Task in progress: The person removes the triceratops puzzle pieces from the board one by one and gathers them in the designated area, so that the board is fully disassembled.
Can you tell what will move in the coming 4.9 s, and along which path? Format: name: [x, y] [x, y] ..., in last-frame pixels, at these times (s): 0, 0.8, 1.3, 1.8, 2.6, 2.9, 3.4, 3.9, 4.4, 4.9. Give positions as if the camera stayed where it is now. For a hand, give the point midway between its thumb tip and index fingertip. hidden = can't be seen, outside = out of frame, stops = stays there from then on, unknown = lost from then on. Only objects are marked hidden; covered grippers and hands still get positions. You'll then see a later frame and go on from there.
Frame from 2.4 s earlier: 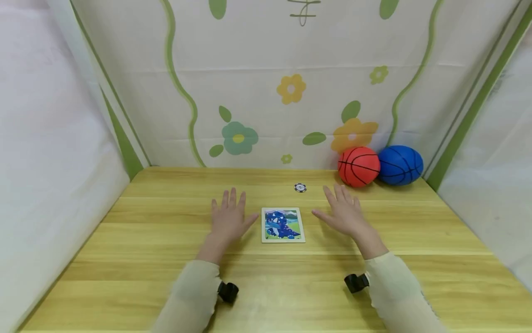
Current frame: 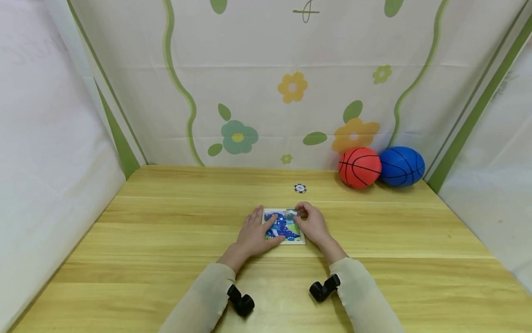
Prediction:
green and white puzzle piece: [292, 216] [297, 213] [337, 206] [359, 211] stops
right hand: [295, 214] [300, 212] [339, 205] [363, 210] [364, 211] [358, 204] [313, 201] [292, 214] [288, 220] [286, 220]

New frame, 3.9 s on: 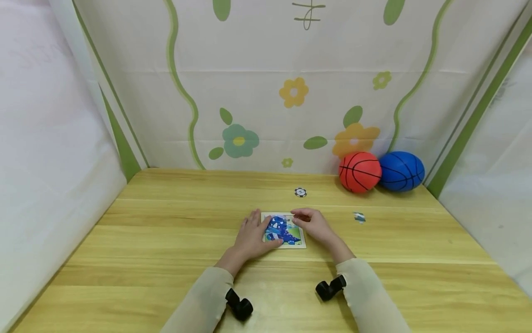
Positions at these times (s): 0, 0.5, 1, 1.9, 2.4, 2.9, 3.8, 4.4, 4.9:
blue and white puzzle piece: [281, 220] [281, 220] [281, 220] [281, 220] [281, 219] [282, 218] [282, 218] [290, 210] [335, 203]
right hand: [292, 218] [288, 223] [287, 224] [285, 222] [285, 222] [285, 219] [285, 219] [296, 211] [342, 205]

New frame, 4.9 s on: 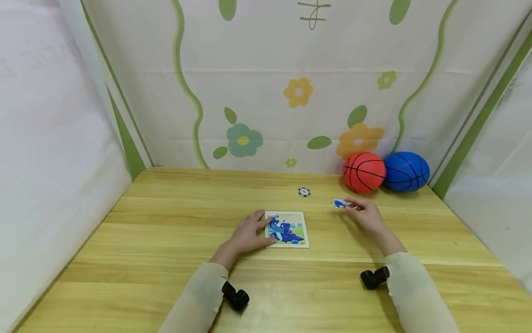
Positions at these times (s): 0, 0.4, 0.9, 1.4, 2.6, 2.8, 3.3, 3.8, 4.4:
blue and white puzzle piece: [339, 203] [346, 210] stops
right hand: [346, 205] [354, 211] [351, 215] [351, 213] [278, 223] [278, 224] [277, 223] [277, 219] [276, 216]

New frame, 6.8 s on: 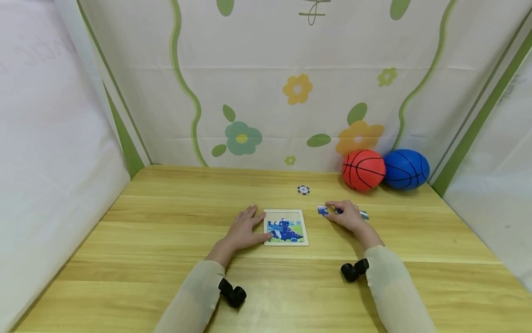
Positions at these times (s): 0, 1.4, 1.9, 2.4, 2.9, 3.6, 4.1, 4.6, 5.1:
light green and blue puzzle piece: hidden [296, 229] [296, 229] [296, 227] [296, 227] [312, 218] [359, 218] [371, 227] [368, 232]
left hand: [268, 225] [274, 232] [276, 233] unknown
right hand: [327, 209] [298, 231] [298, 230] [299, 229] [299, 229] [317, 219] [366, 222] [379, 229] [375, 231]

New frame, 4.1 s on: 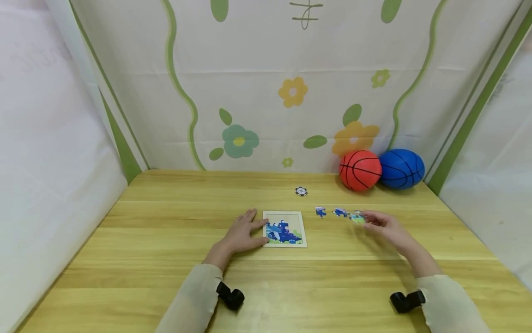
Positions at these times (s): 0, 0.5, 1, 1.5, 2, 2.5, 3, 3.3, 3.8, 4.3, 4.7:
light green and blue puzzle piece: [357, 217] [369, 226] [365, 231] stops
right hand: [363, 221] [377, 228] [373, 230] [373, 224] [330, 210] [289, 226] [286, 229] stops

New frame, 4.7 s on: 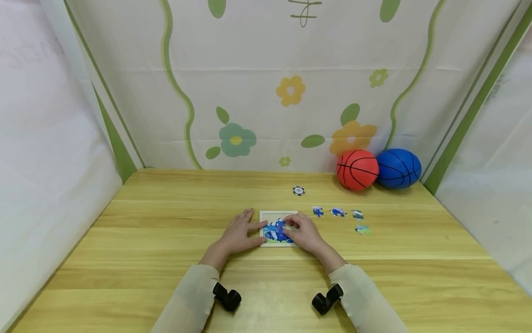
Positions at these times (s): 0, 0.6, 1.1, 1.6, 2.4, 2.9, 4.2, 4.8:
dark blue puzzle piece: [280, 227] [280, 225] [288, 218] [337, 214] [342, 225] stops
right hand: [283, 228] [282, 227] [292, 219] [341, 216] [348, 226] [347, 226] [293, 219] [272, 227]

